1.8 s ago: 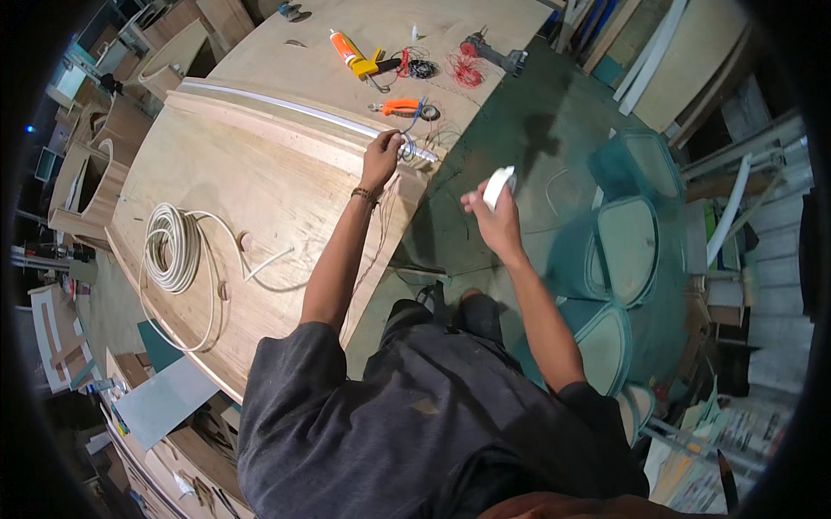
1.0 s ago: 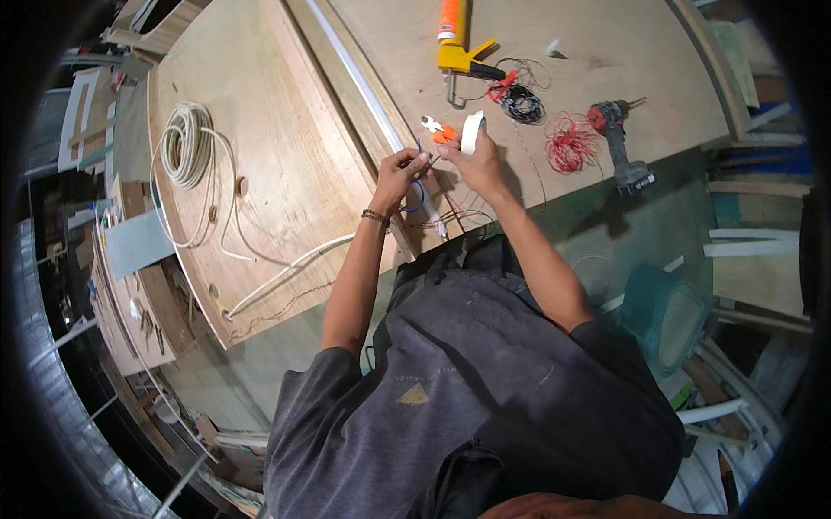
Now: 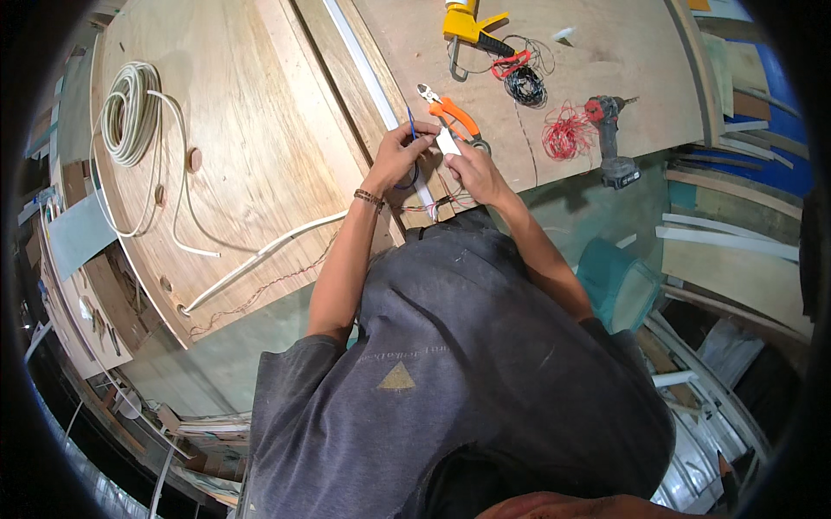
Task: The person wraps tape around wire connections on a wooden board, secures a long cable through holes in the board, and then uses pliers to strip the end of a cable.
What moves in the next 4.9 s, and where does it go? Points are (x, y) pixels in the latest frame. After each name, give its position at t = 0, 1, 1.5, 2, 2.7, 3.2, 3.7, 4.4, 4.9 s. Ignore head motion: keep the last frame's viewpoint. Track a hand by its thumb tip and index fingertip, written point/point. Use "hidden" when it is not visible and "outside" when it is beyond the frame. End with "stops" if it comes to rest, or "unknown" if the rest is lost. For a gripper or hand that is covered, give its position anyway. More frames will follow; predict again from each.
white masking tape roll: (447, 144) (446, 144) (445, 139) (445, 142) (451, 132) (450, 131) (458, 158) (439, 125) (463, 145)
short blue wire: (413, 162) (417, 164) (419, 162) (417, 137) (434, 152) (423, 135) (418, 167) (425, 136) (419, 142)
left hand: (434, 139)/(435, 134) (430, 140)/(433, 130) (438, 130)/(432, 135) (435, 132)/(432, 132) (451, 162)/(449, 155) (435, 137)/(430, 134) (438, 148)/(433, 144) (437, 144)/(431, 142) (434, 143)/(435, 136)
right hand: (450, 159)/(448, 160) (449, 154)/(447, 161) (448, 149)/(448, 155) (446, 154)/(447, 157) (476, 115)/(445, 121) (462, 143)/(457, 147) (467, 154)/(466, 157) (467, 124)/(453, 126) (475, 143)/(473, 163)

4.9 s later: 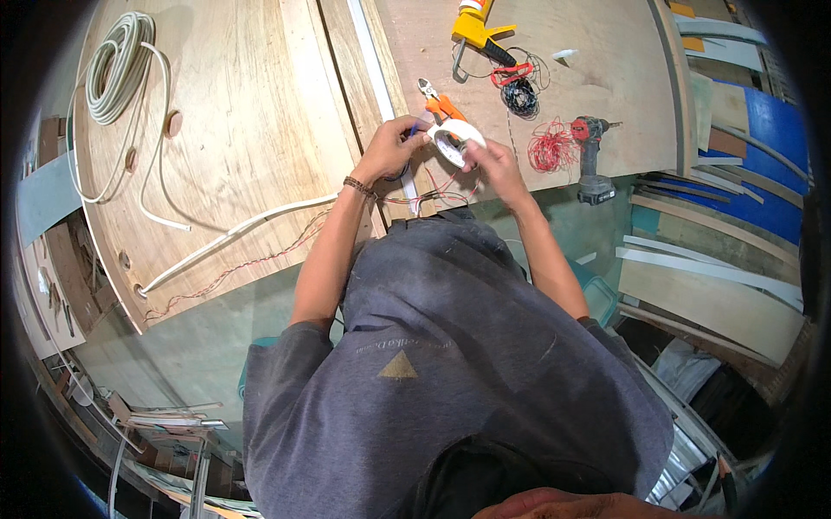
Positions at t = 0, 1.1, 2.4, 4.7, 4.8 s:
white masking tape roll: (457, 143) (444, 138) (453, 148) (510, 142) (510, 142)
short blue wire: (410, 135) (427, 163) (420, 137) (402, 160) (401, 159)
dark green pencil: hidden hidden hidden (553, 88) (529, 91)
left hand: (426, 138)/(426, 132) (436, 167)/(434, 162) (438, 138)/(431, 138) (436, 127)/(421, 135) (434, 128)/(421, 134)
right hand: (470, 143)/(464, 162) (457, 115)/(438, 125) (451, 146)/(452, 153) (510, 104)/(507, 93) (488, 102)/(486, 93)

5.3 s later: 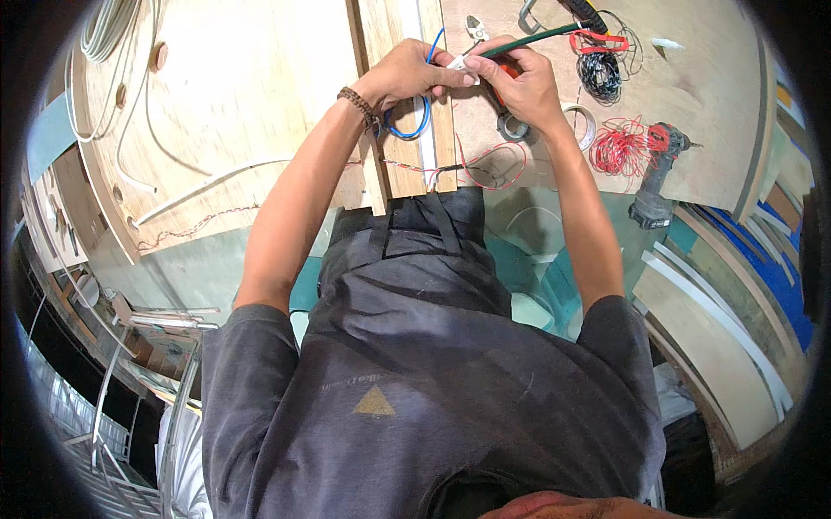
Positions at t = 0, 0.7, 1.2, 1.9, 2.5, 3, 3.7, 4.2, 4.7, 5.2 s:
white masking tape roll: (576, 127) (576, 127) (576, 127) (576, 127) (576, 127) (574, 128) (563, 165) (523, 195) (500, 222) (507, 198)
short blue wire: (425, 113) (424, 114) (424, 114) (424, 113) (429, 124) (434, 107) (442, 115) (449, 123) stops
dark green pencil: (526, 42) (526, 48) (531, 50) (531, 48) (564, 161) (567, 137) (564, 226) (505, 245) (485, 259) (520, 234)
thin dark wire: (461, 57) (462, 60) (462, 59) (463, 59) (477, 105) stops
left hand: (473, 87)/(455, 85) (472, 89)/(454, 86) (471, 87)/(453, 86) (471, 87)/(457, 86) (445, 92)/(443, 50) (435, 110)/(449, 82) (512, 180)/(530, 148) (467, 202)/(475, 190) (456, 214)/(458, 205) (448, 194)/(454, 175)
right hand: (471, 64)/(472, 59) (468, 68)/(469, 62) (471, 67)/(473, 60) (472, 65)/(474, 60) (559, 132)/(554, 128) (560, 147)/(570, 139) (556, 221)/(551, 192) (531, 240)/(517, 224) (507, 252)/(498, 243) (510, 234)/(511, 214)

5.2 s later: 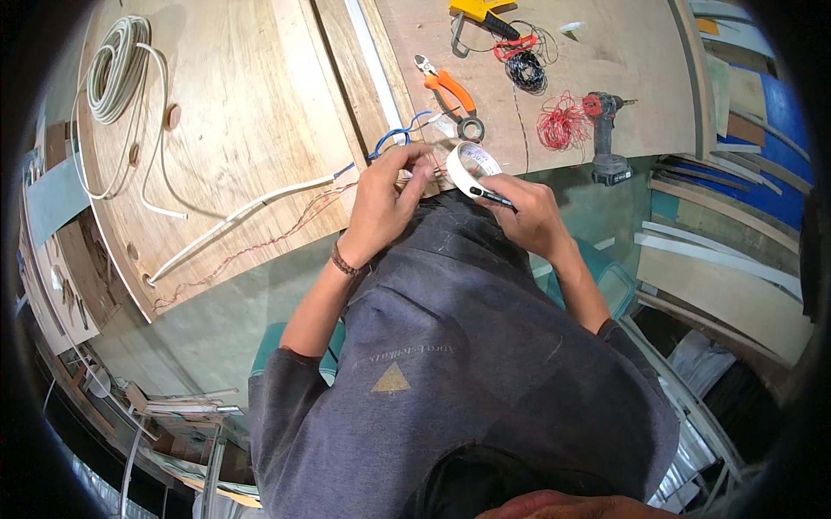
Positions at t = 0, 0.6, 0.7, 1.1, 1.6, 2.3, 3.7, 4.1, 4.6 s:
white masking tape roll: (474, 170) (455, 171) (448, 170) (444, 168) (408, 146) (432, 182) (472, 118) (424, 84) (435, 94)
short blue wire: (399, 134) (399, 134) (399, 134) (399, 134) (399, 134) (399, 134) (409, 103) (401, 97) (408, 92)
dark green pencil: (493, 197) (493, 157) (479, 154) (467, 145) (466, 147) (475, 163) (489, 147) (430, 94) (436, 104)
left hand: (430, 178)/(431, 164) (445, 165)/(441, 162) (444, 164)/(437, 162) (441, 165)/(435, 158) (430, 167)/(429, 154) (404, 162)/(422, 161) (414, 113)/(407, 100) (403, 102)/(404, 97) (408, 96)/(406, 97)
right hand: (486, 201)/(482, 183) (464, 169)/(460, 156) (454, 168)/(453, 160) (449, 161)/(449, 149) (448, 165)/(449, 153) (458, 180)/(446, 182) (477, 160)/(478, 143) (439, 107)/(433, 89) (444, 117)/(443, 104)

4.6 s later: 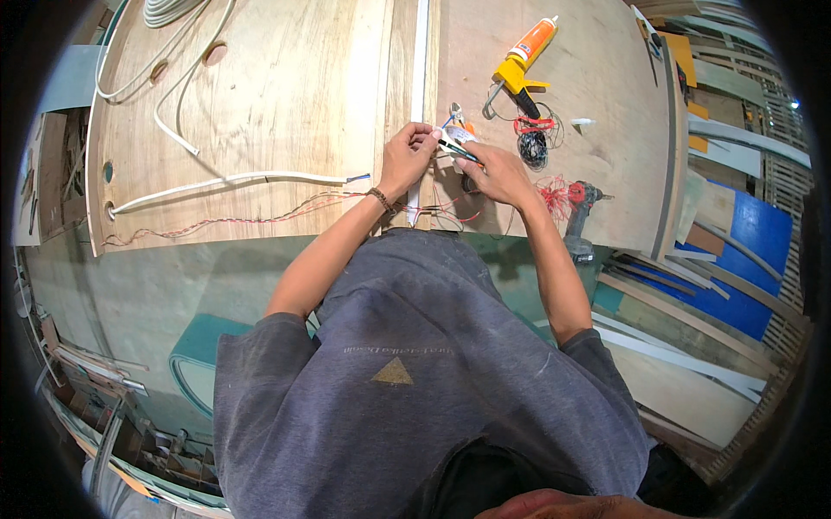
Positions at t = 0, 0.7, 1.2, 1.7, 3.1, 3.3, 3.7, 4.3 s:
white masking tape roll: (458, 141) (461, 140) (475, 145) (470, 132) (467, 170) (464, 169) (464, 171) (454, 147)
short blue wire: (438, 131) (435, 138) hidden hidden hidden hidden hidden (463, 172)
dark green pencil: (458, 151) (466, 152) (483, 149) hidden (494, 173) (490, 170) (481, 144) (468, 107)
left hand: (435, 135)/(432, 135) (439, 135)/(440, 133) (444, 144)/(444, 139) (442, 146)/(440, 144) (445, 159)/(446, 153) (443, 163)/(444, 161) (445, 162)/(446, 167) (448, 181)/(445, 186)
right hand: (462, 163)/(463, 152) (469, 161)/(470, 153) (485, 165)/(488, 151) (477, 138)/(473, 124) (481, 179)/(483, 183) (479, 179)/(486, 178) (481, 174)/(475, 156) (457, 123)/(449, 139)

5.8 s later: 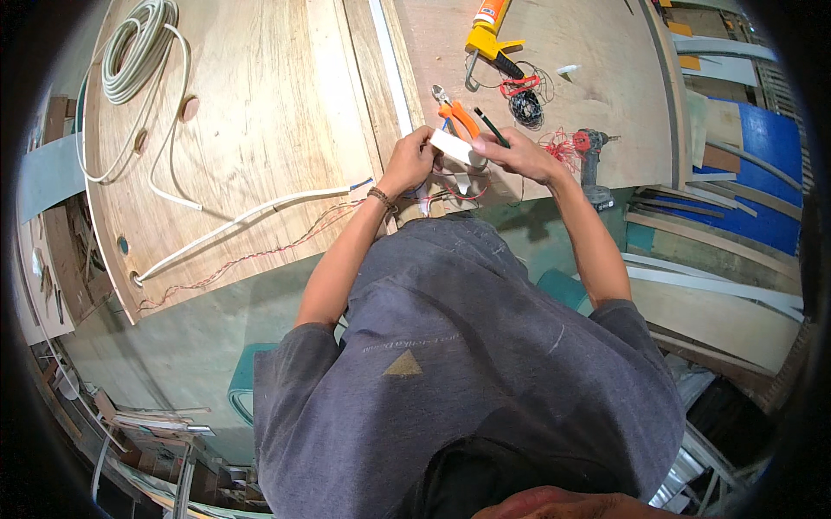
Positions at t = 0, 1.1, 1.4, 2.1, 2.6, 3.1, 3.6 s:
white masking tape roll: (457, 149) (458, 141) (458, 144) (457, 145) (523, 137) stops
short blue wire: (423, 188) (445, 132) (441, 130) (444, 130) (440, 129) stops
dark green pencil: (491, 127) (466, 132) (464, 134) (461, 110) (509, 129) (485, 119) (483, 124)
right hand: (470, 147)/(473, 158) (462, 143)/(468, 149) (464, 140)/(470, 146) (471, 122)/(479, 146) (504, 137)/(515, 138) (451, 134)/(448, 138) (449, 133)/(445, 137)

